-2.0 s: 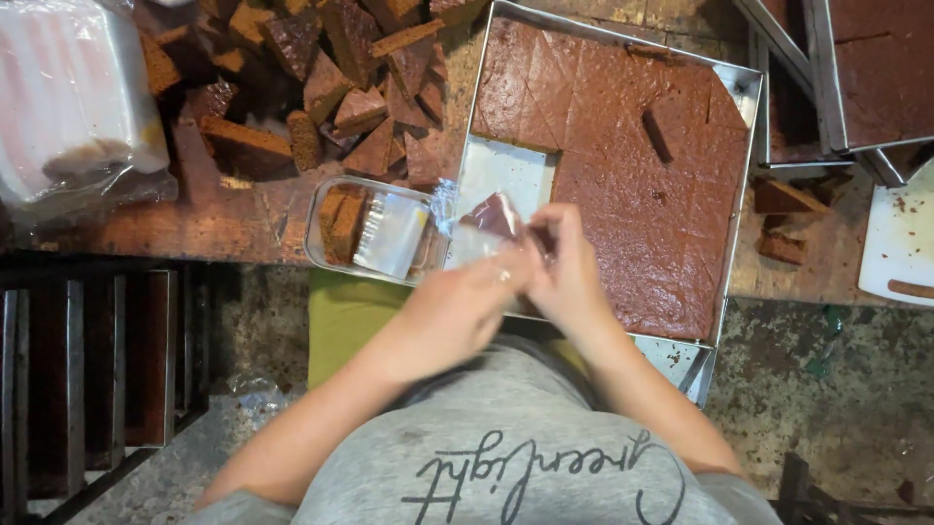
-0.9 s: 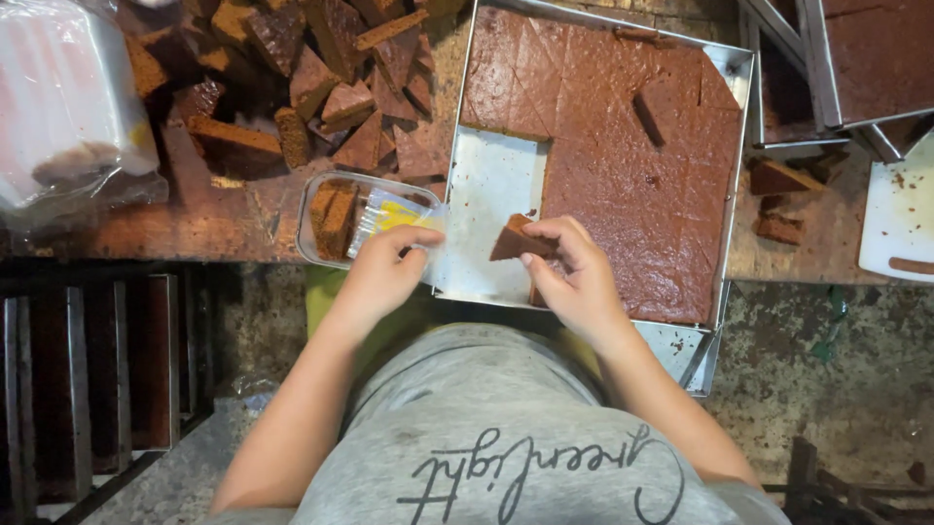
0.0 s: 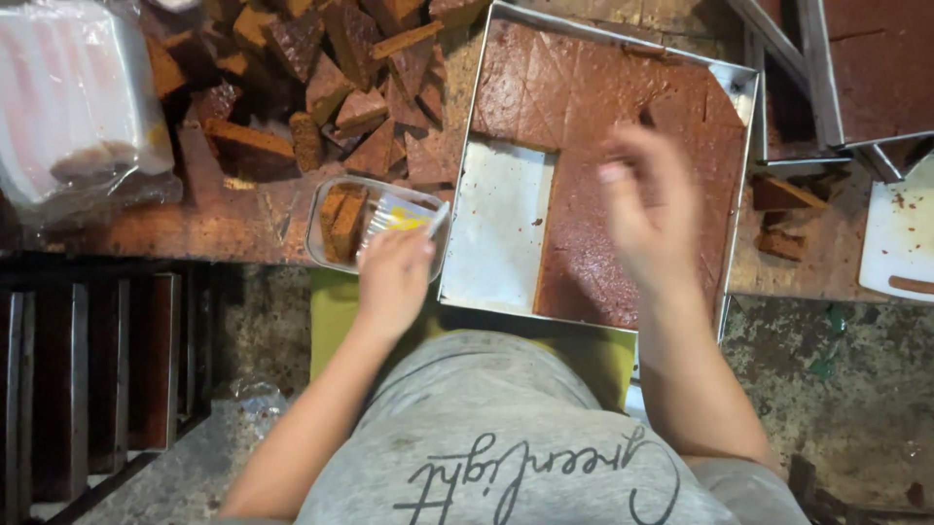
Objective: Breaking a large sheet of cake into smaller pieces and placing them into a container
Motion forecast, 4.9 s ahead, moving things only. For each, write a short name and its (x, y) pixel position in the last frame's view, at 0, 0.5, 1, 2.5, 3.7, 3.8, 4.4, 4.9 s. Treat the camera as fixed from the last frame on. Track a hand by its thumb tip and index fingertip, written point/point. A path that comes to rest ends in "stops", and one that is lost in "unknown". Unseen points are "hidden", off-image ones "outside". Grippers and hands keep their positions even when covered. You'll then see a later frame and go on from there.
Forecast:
triangular cake slice: hidden hidden hidden hidden (552, 211) (493, 235) hidden hidden
triangular cake slice: hidden hidden (541, 291) (541, 291) (541, 291) (541, 291) (541, 291) (534, 269)
clear plastic wrapper: (435, 222) (439, 221) (439, 234) (445, 239) hidden hidden hidden hidden
clear plastic wrapper: hidden hidden hidden hidden (441, 234) (451, 235) (714, 53) hidden
left hand: (431, 249)/(432, 236) (434, 248)/(440, 224) (444, 253)/(430, 260) (433, 261)/(454, 229) (426, 246)/(449, 220) (441, 253)/(462, 214) (451, 264)/(441, 235) (432, 258)/(443, 241)
right hand: (609, 167)/(612, 131) (528, 218)/(553, 207) (604, 250)/(603, 223) (557, 254)/(556, 221) (588, 236)/(581, 201) (527, 263)/(501, 230) (678, 184)/(754, 106) (522, 267)/(520, 248)

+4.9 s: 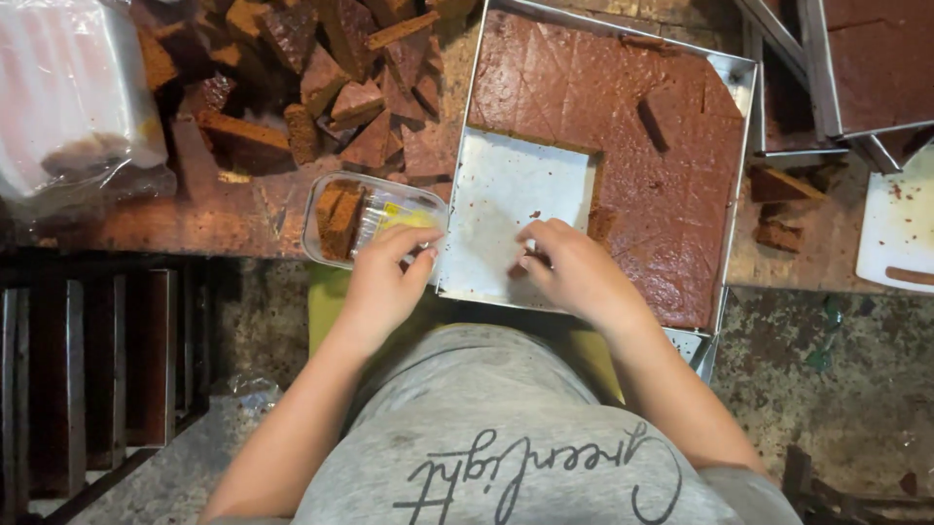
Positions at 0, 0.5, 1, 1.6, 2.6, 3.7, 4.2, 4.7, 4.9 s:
thin stack of yellow-printed wrappers: (394, 222) (394, 222) (394, 222) (401, 218) (478, 230) (492, 224) stops
triangular cake slice: (534, 262) (532, 245) (569, 269) hidden hidden hidden hidden hidden hidden
triangular cake slice: hidden hidden hidden hidden (633, 297) (604, 280) hidden hidden hidden
triangular cake slice: hidden hidden hidden hidden (594, 290) hidden (588, 292) (520, 246) (554, 268)
clear plastic wrapper: (432, 251) (467, 252) (544, 273) hidden hidden hidden hidden hidden hidden
clear plastic wrapper: hidden hidden hidden hidden hidden hidden (516, 266) (515, 252) (545, 277)
left hand: (431, 252)/(442, 236) (446, 268)/(472, 240) (485, 276)/(500, 261) (428, 256)/(439, 235) (497, 272)/(502, 265) (541, 274)/(563, 262) (512, 259)/(514, 253) (502, 255)/(533, 214) (524, 281)/(566, 245)
right hand: (522, 261)/(520, 243) (524, 252)/(535, 207) (587, 271)/(553, 239) (613, 229)/(638, 209) (648, 290)/(640, 254) (634, 268)/(612, 212) (575, 300)/(610, 292) (552, 279)/(533, 262) (549, 277)/(547, 256)

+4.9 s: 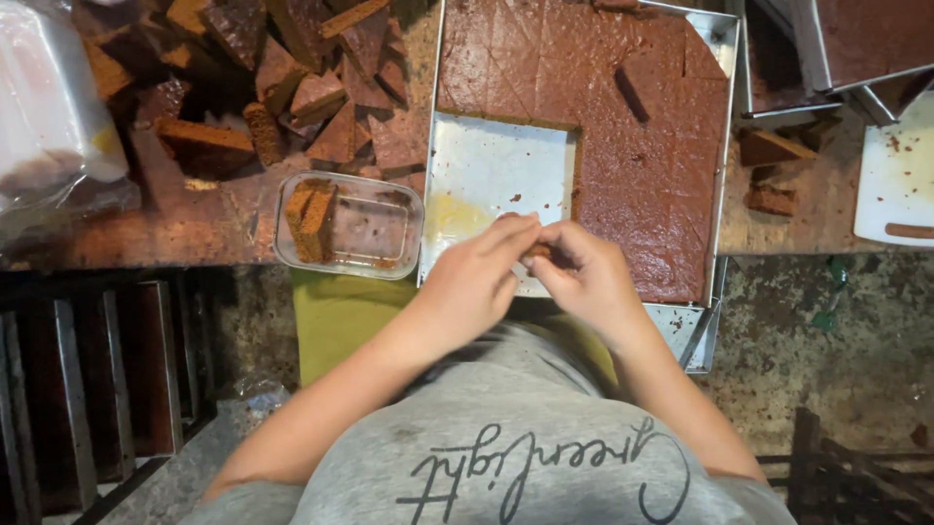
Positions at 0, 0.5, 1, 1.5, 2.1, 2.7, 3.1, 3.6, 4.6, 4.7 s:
triangular cake slice: hidden hidden (618, 147) (655, 147) (578, 225) hidden hidden hidden hidden hidden
triangular cake slice: hidden hidden (612, 178) (627, 185) (627, 185) (622, 230) (521, 224) (484, 225) hidden hidden
clear plastic wrapper: hidden (504, 236) (489, 251) (484, 247) (568, 242) hidden hidden hidden hidden hidden
clear plastic wrapper: hidden hidden hidden hidden hidden (488, 239) (468, 234) (487, 251) hidden hidden
left hand: (504, 269)/(543, 228) (513, 271)/(493, 238) (485, 245)/(489, 232) (460, 245)/(478, 228) (534, 270)/(572, 243) (493, 239)/(490, 230) (459, 251)/(484, 209) (479, 333)/(527, 320) (35, 214)/(32, 206) (24, 214)/(24, 202)
right hand: (532, 262)/(527, 240) (579, 153)/(573, 124) (629, 171)/(638, 145) (656, 166)/(678, 146) (581, 221)/(562, 200) (606, 239)/(623, 189) (541, 253)/(530, 214) (490, 270)/(502, 196) (595, 243)/(618, 208) (595, 242)/(615, 208)

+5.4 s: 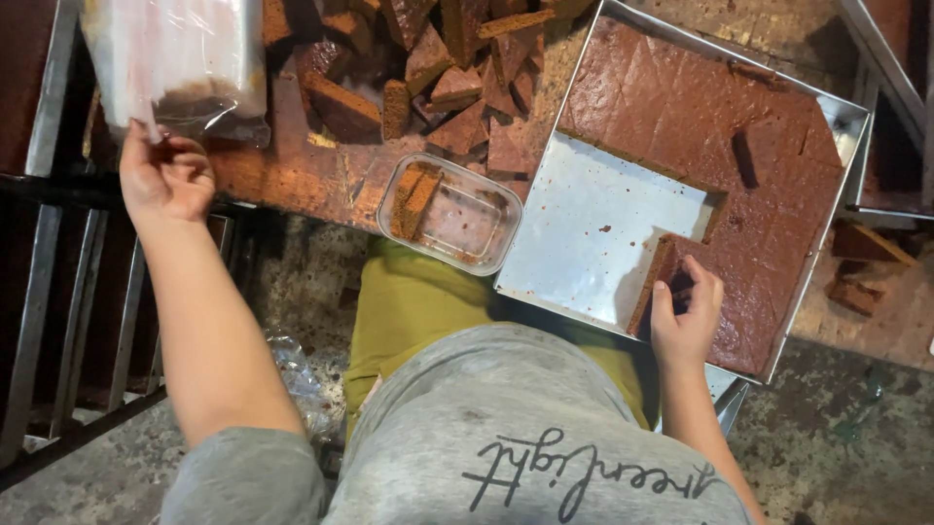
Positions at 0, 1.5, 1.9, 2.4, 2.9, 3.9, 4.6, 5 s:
thick stack of yellow-printed wrappers: (139, 80) (133, 203) (530, 273) (571, 281) (591, 314) (605, 346) (902, 298) (890, 310)
left hand: (136, 118)/(154, 129) (134, 238)/(101, 216) (482, 297)/(484, 260) (562, 265)/(612, 258) (573, 303)/(649, 299) (610, 377)/(637, 364) (641, 312)/(661, 267) (522, 240)/(533, 207)
right hand: (665, 286)/(687, 259) (668, 280)/(680, 262) (646, 293)/(611, 285) (568, 353)/(576, 321) (646, 262)/(639, 198) (631, 306)/(608, 297) outside outside

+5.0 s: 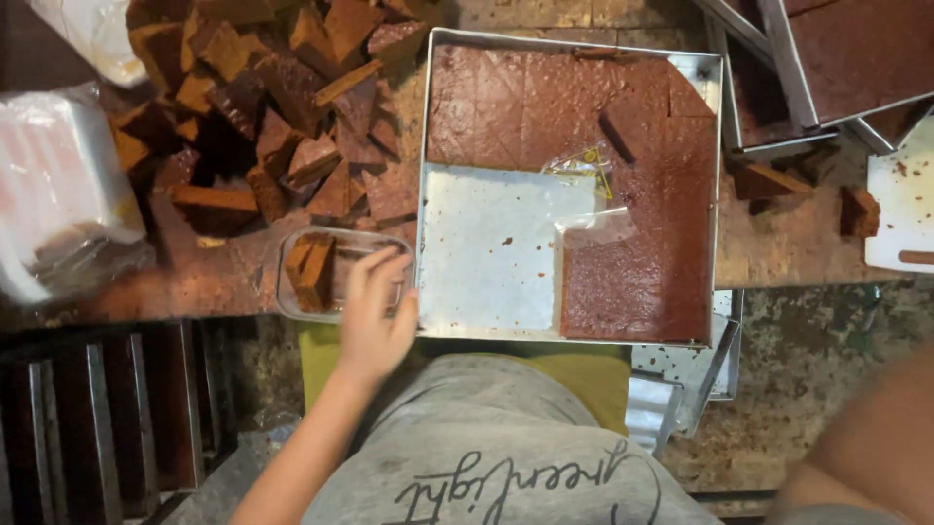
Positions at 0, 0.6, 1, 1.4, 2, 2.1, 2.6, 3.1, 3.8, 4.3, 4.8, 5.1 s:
clear plastic container: (344, 274) (336, 285) (330, 289) (330, 289) (338, 272) (324, 272) stops
thick stack of yellow-printed wrappers: (792, 240) (796, 250) (756, 244) (847, 248) (453, 325) (352, 304) (358, 280) (362, 275) (360, 276) (360, 270) (341, 277) (341, 277)
clear plastic wrapper: (588, 197) (588, 197) (588, 197) (588, 197) (588, 197) (588, 197) (588, 197) (565, 219) (567, 237) (542, 257) (485, 258) (471, 310)
left hand: (411, 291)/(408, 258) (397, 288)/(389, 259) (423, 365)/(421, 359) (433, 371)/(412, 383) (360, 307)/(346, 297) (356, 321)/(336, 312) (351, 326)/(338, 293) (363, 310)/(365, 290) (368, 294)/(376, 282) (353, 283)/(355, 262) (480, 315)/(476, 304) (476, 325)/(483, 333)
right hand: (900, 233)/(905, 235) (859, 235)/(867, 239) (785, 254)/(806, 247) (927, 290)/(910, 295) (417, 278)/(345, 193) (338, 288)/(248, 244) (521, 172)/(535, 144) (575, 228)/(592, 210) (592, 219)/(587, 205) (565, 243)/(554, 226) (519, 257)/(511, 228) (544, 292)/(559, 257)

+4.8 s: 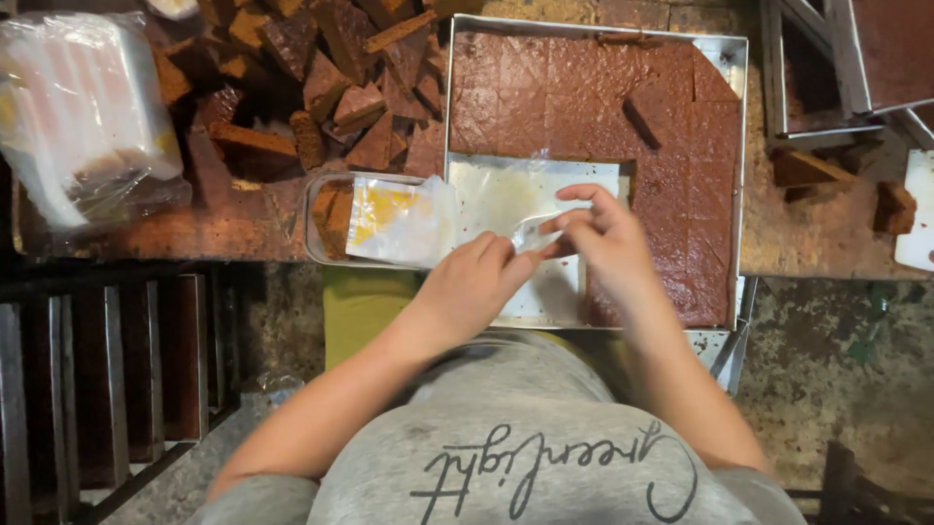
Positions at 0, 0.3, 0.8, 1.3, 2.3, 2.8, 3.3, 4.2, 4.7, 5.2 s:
triangular cake slice: hidden (590, 246) (571, 257) hidden hidden hidden hidden hidden hidden hidden
triangular cake slice: hidden hidden hidden (560, 245) (495, 262) (522, 217) hidden hidden hidden hidden
triangular cake slice: hidden hidden (599, 302) (599, 302) hidden hidden (596, 284) (500, 230) (522, 217) hidden
clear plastic wrapper: (537, 219) (516, 270) (504, 272) (583, 76) hidden hidden hidden hidden hidden hidden
clear plastic wrapper: hidden hidden hidden (434, 217) (463, 208) (549, 248) hidden hidden hidden hidden
clear plastic wrapper: hidden hidden hidden hidden hidden hidden (432, 237) (454, 216) (522, 249) hidden
left hand: (525, 275)/(523, 263) (518, 286)/(521, 297) (485, 298)/(521, 258) (433, 244)/(432, 219) (485, 272)/(517, 231) (557, 326)/(582, 307) (438, 237)/(431, 233) (475, 287)/(513, 233) (514, 316)/(551, 299) (409, 240)/(421, 228)
right hand: (564, 225)/(559, 196) (580, 265)/(597, 233) (601, 279)/(599, 261) (635, 226)/(643, 144) (509, 283)/(502, 259) (560, 238)/(579, 209) (570, 302)/(600, 285) (532, 257)/(495, 235) (530, 234)/(544, 210) (520, 293)/(526, 251)

